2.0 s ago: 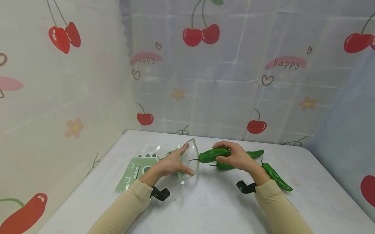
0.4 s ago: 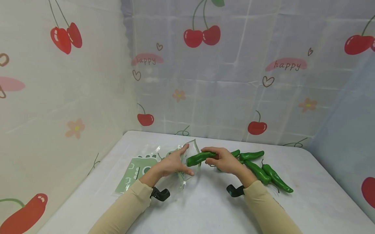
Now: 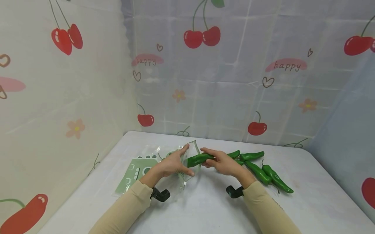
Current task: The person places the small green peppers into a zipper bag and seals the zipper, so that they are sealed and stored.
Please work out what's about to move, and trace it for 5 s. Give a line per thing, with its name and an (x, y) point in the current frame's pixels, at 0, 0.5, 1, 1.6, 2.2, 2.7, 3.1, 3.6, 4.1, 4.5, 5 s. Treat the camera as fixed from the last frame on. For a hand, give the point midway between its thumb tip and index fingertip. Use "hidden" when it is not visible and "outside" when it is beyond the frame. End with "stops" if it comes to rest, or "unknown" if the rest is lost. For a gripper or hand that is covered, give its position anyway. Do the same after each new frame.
green pepper: (202, 158) (200, 159) (195, 160) (191, 161) (187, 161) (184, 162) (181, 162) (179, 163) stops
right hand: (205, 156) (204, 159) (202, 158) (202, 157) (201, 159) (197, 160) (195, 161) (192, 161) (192, 162) (196, 161) (205, 162)

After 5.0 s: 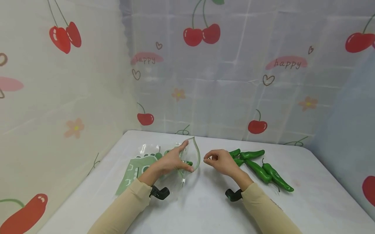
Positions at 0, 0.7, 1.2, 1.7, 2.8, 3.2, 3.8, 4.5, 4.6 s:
right hand: (205, 161) (223, 161) (235, 163) (243, 163) (267, 165) (269, 168) (272, 170) (273, 174) (273, 174)

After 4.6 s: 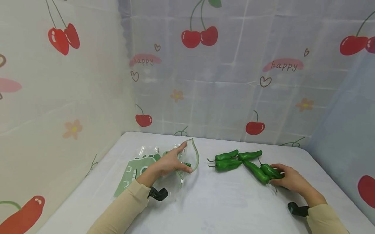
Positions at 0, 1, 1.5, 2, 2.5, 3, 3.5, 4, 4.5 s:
green pepper: (274, 173) (273, 168) (272, 164) (270, 160) (267, 158) (259, 157) (252, 157) (247, 156) (234, 153)
right hand: (271, 174) (275, 169) (273, 164) (272, 160) (269, 157) (263, 156) (256, 158) (250, 156) (238, 152)

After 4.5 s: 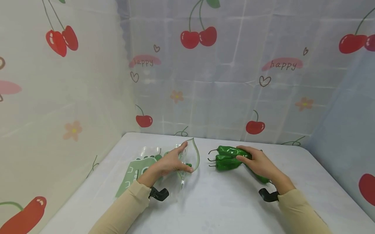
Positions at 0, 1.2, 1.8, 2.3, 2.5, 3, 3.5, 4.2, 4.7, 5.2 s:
green pepper: (234, 153) (212, 153) (206, 156) (203, 159) (202, 161) (200, 164) (196, 164) (189, 167) (184, 169) (180, 172)
right hand: (238, 152) (215, 152) (209, 155) (205, 160) (203, 162) (200, 164) (201, 163) (201, 165) (199, 166) (197, 166)

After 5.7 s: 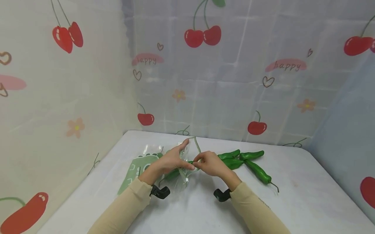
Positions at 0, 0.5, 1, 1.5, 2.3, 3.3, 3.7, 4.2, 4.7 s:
right hand: (195, 164) (195, 163) (198, 161) (202, 161) (209, 161) (224, 163) (234, 161) (241, 159) (248, 160)

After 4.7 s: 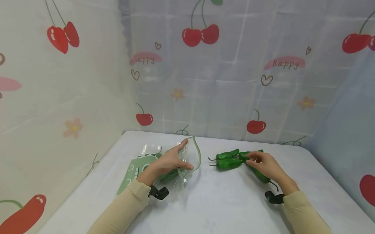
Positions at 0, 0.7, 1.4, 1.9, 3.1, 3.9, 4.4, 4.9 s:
green pepper: (258, 173) (258, 173) (257, 171) (260, 171) (255, 161) (244, 156) (234, 154) (224, 152)
right hand: (248, 160) (255, 163) (256, 168) (257, 170) (256, 164) (247, 159) (238, 155) (229, 153)

